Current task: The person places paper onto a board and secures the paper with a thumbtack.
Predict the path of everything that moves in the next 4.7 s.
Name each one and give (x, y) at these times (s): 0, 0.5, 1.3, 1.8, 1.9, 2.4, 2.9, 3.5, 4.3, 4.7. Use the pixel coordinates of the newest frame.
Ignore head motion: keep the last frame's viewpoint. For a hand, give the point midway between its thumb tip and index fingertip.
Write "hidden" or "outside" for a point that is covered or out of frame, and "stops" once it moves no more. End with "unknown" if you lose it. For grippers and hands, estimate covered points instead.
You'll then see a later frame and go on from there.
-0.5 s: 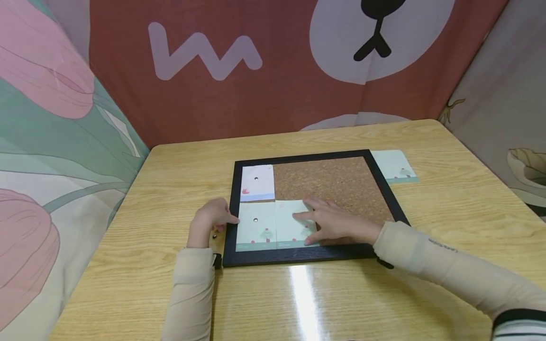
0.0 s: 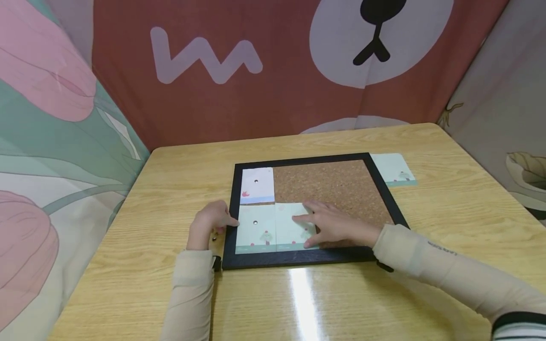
metal thumbtack: hidden hidden hidden hidden hidden hidden hidden (232, 210) (282, 214) (284, 214)
left hand: (235, 225) (224, 218) (223, 233) (220, 232) (220, 232) (219, 223) (224, 222) (233, 211) (281, 213) (285, 215)

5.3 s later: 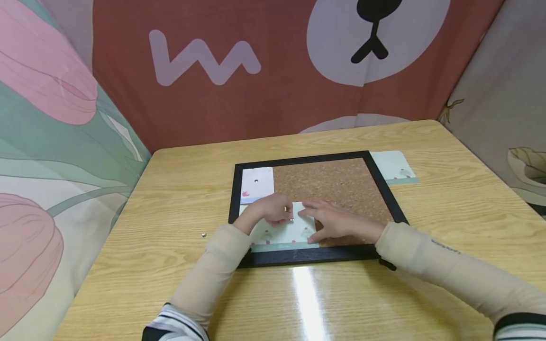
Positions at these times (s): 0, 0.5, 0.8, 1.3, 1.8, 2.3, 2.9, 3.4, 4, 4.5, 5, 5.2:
left hand: (292, 220) (295, 221) (295, 221) (294, 220) (294, 220) (294, 220) (295, 220) (295, 217) (289, 219) (250, 215) (237, 220) (235, 224)

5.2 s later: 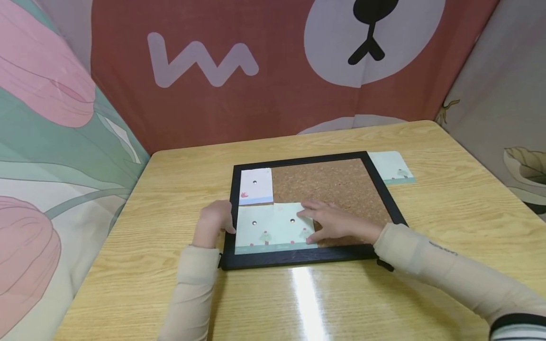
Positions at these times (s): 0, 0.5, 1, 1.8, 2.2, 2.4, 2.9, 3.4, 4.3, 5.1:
right hand: (303, 229) (304, 229) (318, 210) (347, 172) (359, 167) (371, 165) (396, 167) (404, 174) (405, 174) (410, 175)

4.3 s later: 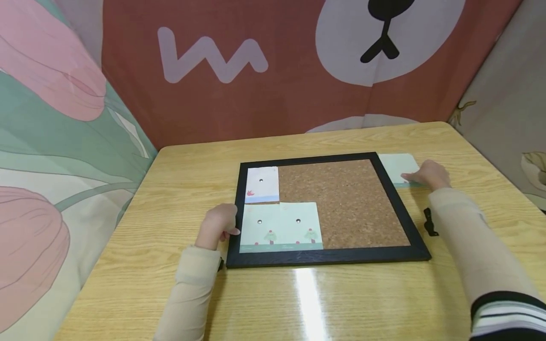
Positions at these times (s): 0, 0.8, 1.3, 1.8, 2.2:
right hand: (415, 177) (421, 178) (426, 171) (425, 167) (422, 159)

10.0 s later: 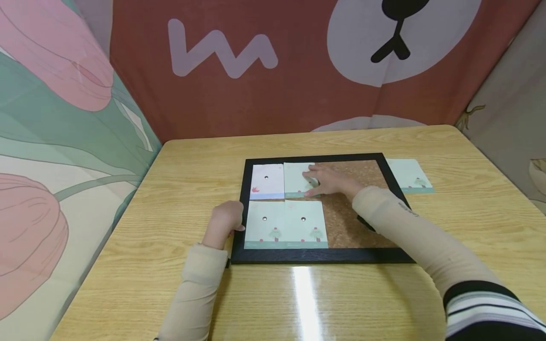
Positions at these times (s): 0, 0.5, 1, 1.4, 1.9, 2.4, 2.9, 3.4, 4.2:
left hand: (243, 225) (241, 226) (227, 218) (220, 219) (225, 228) (223, 229) (223, 228) (226, 225) (253, 186)

